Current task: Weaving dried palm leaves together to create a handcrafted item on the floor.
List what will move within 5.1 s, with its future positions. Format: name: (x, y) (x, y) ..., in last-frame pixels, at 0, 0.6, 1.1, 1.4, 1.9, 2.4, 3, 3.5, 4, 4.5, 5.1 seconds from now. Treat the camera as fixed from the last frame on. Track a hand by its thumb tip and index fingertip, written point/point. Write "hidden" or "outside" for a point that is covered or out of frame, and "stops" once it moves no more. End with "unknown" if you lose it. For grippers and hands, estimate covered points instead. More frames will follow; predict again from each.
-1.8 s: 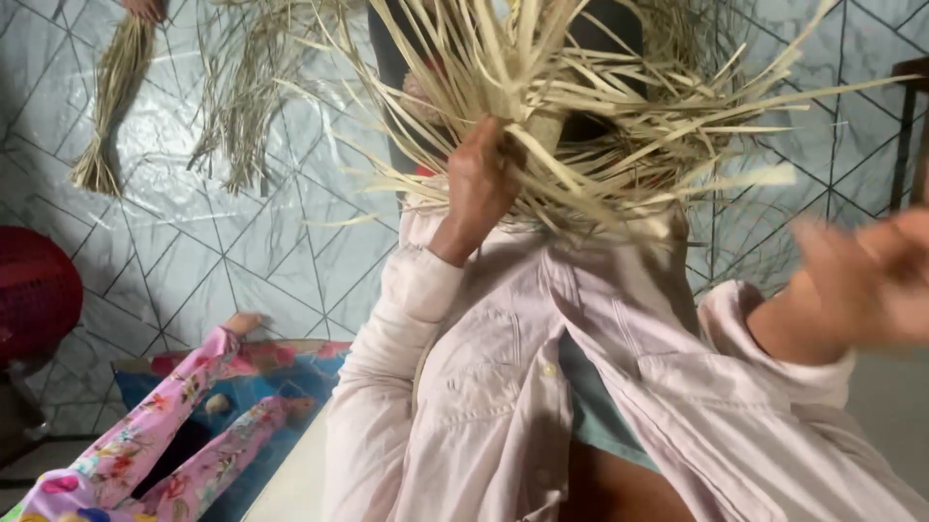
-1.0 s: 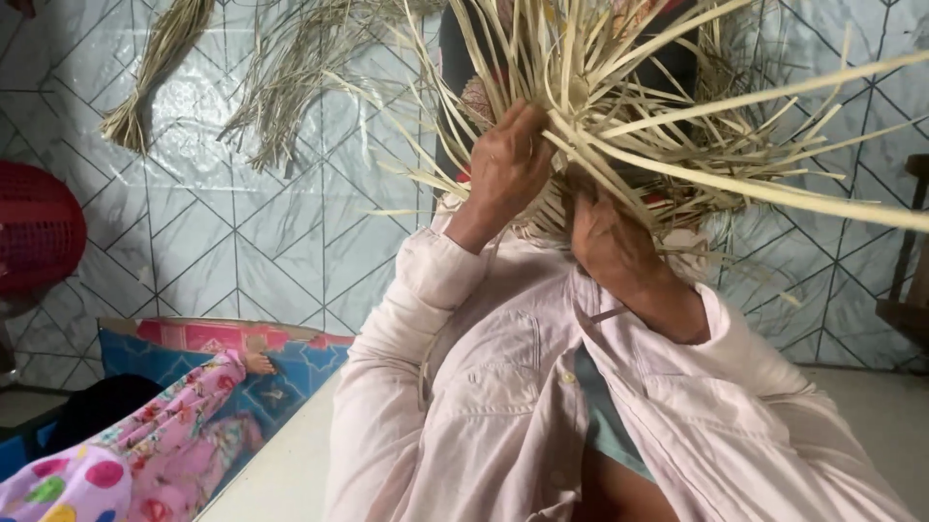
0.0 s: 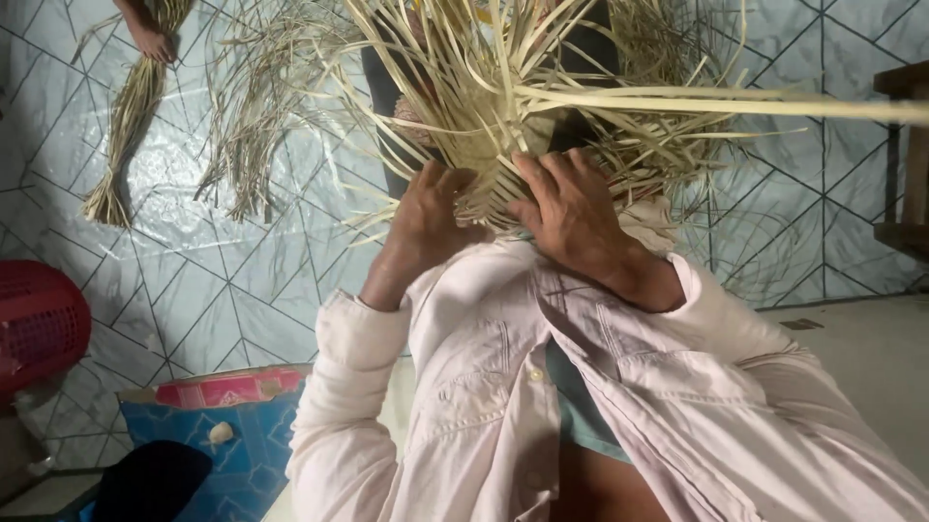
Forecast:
partly woven palm-leaf basket with loose strips: (496, 138) (505, 145) (495, 139) (493, 141) (494, 142) (491, 141) (502, 144) (506, 137) (503, 128) (482, 137) (472, 140)
left hand: (482, 234)/(473, 176) (493, 172)/(487, 156) (490, 176)/(487, 179) (486, 178)/(487, 182) (481, 194)/(483, 183) (485, 195)/(486, 184) (502, 181)/(497, 172) (497, 165)/(489, 157) (508, 172)/(507, 168) (487, 178)/(479, 179) (478, 184)/(475, 170)
right hand: (507, 203)/(510, 151) (521, 197)/(532, 181) (502, 173)/(518, 178) (508, 166)/(517, 176) (497, 188)/(522, 184) (496, 188)/(528, 182) (506, 232)/(522, 218) (582, 189)/(582, 173) (474, 199)/(482, 194) (465, 221)/(471, 217) (509, 162)/(496, 161)

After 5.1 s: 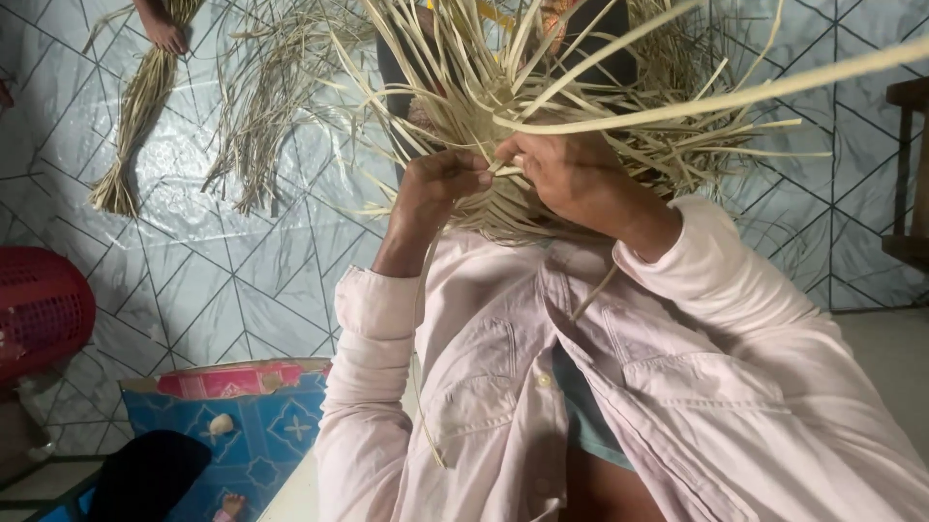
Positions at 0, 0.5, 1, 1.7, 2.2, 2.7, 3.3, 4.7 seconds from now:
partly woven palm-leaf basket with loose strips: (483, 138) (486, 136) (483, 137) (488, 138) (485, 146) (496, 141) (487, 141) (514, 145)
left hand: (488, 182)/(485, 168) (490, 186)/(492, 176) (482, 188)/(479, 182) (478, 185)/(477, 184) (475, 183)/(475, 175) (502, 186)/(506, 185) (514, 197)/(498, 197) (514, 177)/(510, 190)
right hand: (521, 161)/(507, 160) (498, 186)/(521, 189) (499, 165)/(497, 167) (507, 210)/(498, 208) (509, 178)/(515, 185) (516, 205)/(533, 193) (484, 172)/(495, 195) (583, 168)/(579, 149)

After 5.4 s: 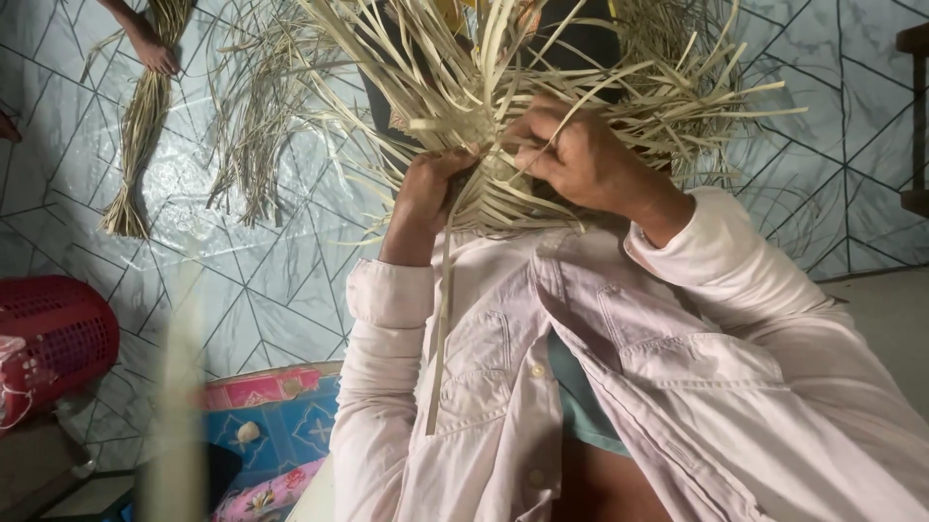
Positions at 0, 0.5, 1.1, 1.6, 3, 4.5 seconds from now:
left hand: (466, 159)/(474, 161) (465, 143)/(466, 165) (490, 180)/(491, 176) (494, 184)/(487, 182) (492, 164)/(480, 154) (488, 161)/(479, 168)
right hand: (523, 156)/(516, 148) (515, 150)/(516, 148) (500, 188)/(533, 179) (495, 179)/(524, 176) (567, 173)/(552, 173) (526, 160)/(497, 126)

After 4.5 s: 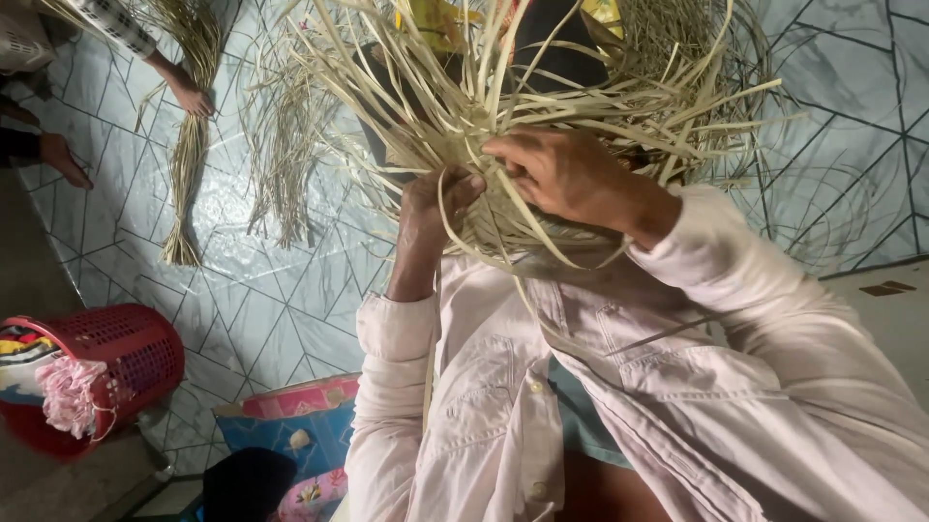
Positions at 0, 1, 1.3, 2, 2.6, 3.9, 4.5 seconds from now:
partly woven palm-leaf basket with loose strips: (476, 152) (482, 140) (487, 153) (488, 146) (489, 162) (494, 159) (478, 157)
left hand: (481, 179)/(475, 186) (506, 173)/(494, 175) (491, 179)/(483, 159) (526, 159)/(499, 156) (343, 149)/(370, 146) (498, 203)/(495, 190) (502, 200)/(498, 192)
right hand: (518, 174)/(485, 145) (495, 126)/(493, 135) (507, 126)/(514, 135) (507, 226)/(497, 225) (559, 239)/(535, 230) (549, 147)/(546, 154) (511, 176)/(537, 188)

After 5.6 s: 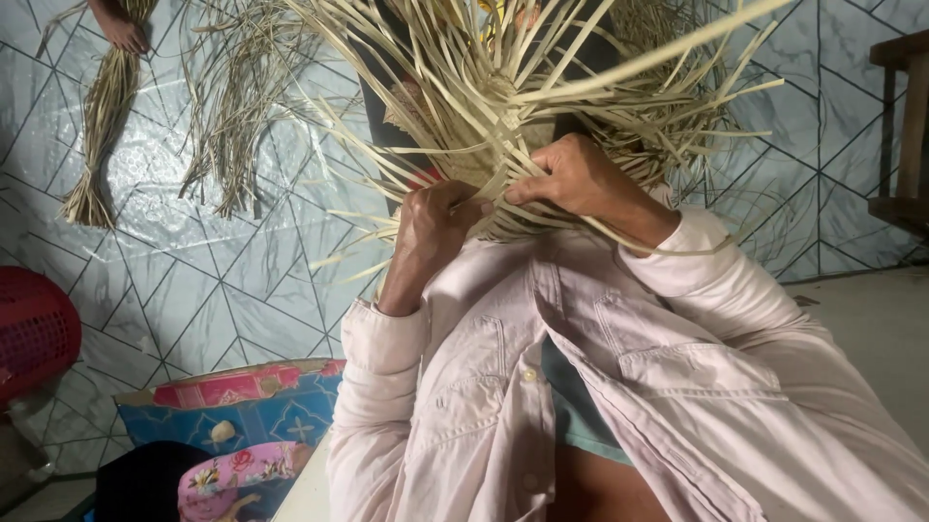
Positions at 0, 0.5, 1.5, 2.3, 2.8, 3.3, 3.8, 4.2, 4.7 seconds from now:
partly woven palm-leaf basket with loose strips: (493, 138) (495, 136) (494, 122) (494, 114) (492, 127) (503, 132) (507, 121) (502, 129) (506, 137)
left hand: (484, 209)/(483, 200) (502, 189)/(502, 179) (526, 139)/(483, 74) (441, 135)/(419, 113) (486, 199)/(469, 176) (438, 213)/(427, 196) (276, 207)/(252, 158) (512, 131)/(480, 134) (542, 138)/(501, 170)
right hand: (506, 201)/(547, 207) (523, 231)/(545, 242) (516, 194)/(489, 198) (519, 182)/(525, 181) (495, 219)/(522, 210) (552, 231)/(567, 243) (548, 202)/(565, 219) (530, 230)/(549, 229) (524, 242)/(545, 236)

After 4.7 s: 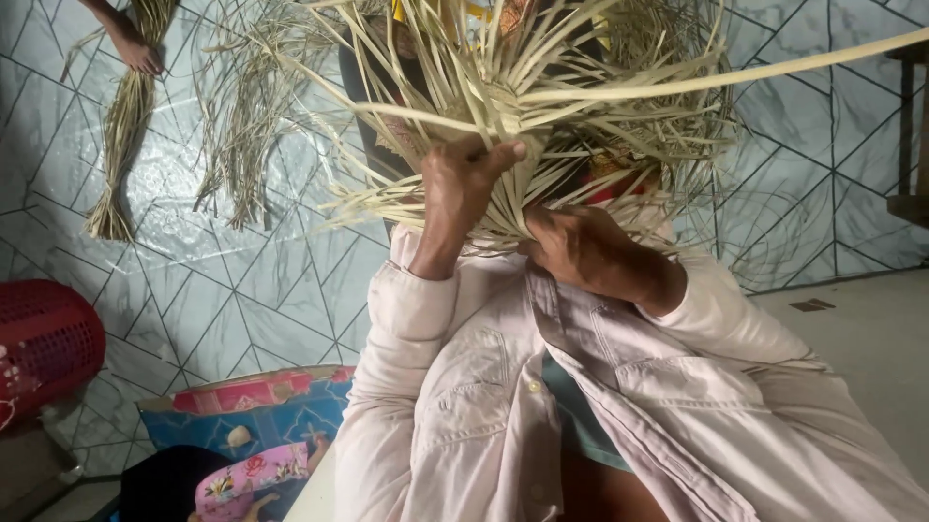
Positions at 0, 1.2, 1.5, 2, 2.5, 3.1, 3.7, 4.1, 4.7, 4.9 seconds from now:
partly woven palm-leaf basket with loose strips: (501, 145) (505, 138) (505, 135) (510, 145) (479, 142) (464, 137) stops
left hand: (536, 146)/(497, 177) (525, 153)/(509, 163) (529, 140)/(515, 159) (515, 161)/(499, 171) (465, 179)/(466, 174) (473, 182)/(468, 174) (470, 187)/(473, 177) (472, 180)/(469, 176) (473, 181)/(457, 185) (464, 196)/(457, 191)
right hand: (523, 248)/(543, 241) (535, 135)/(535, 136) (496, 200)/(501, 207) (430, 359)/(434, 349) (514, 185)/(514, 172) (468, 154)/(477, 151) (498, 160)/(506, 167) (487, 151)/(507, 153) (473, 180)/(504, 169) (487, 180)/(508, 177)

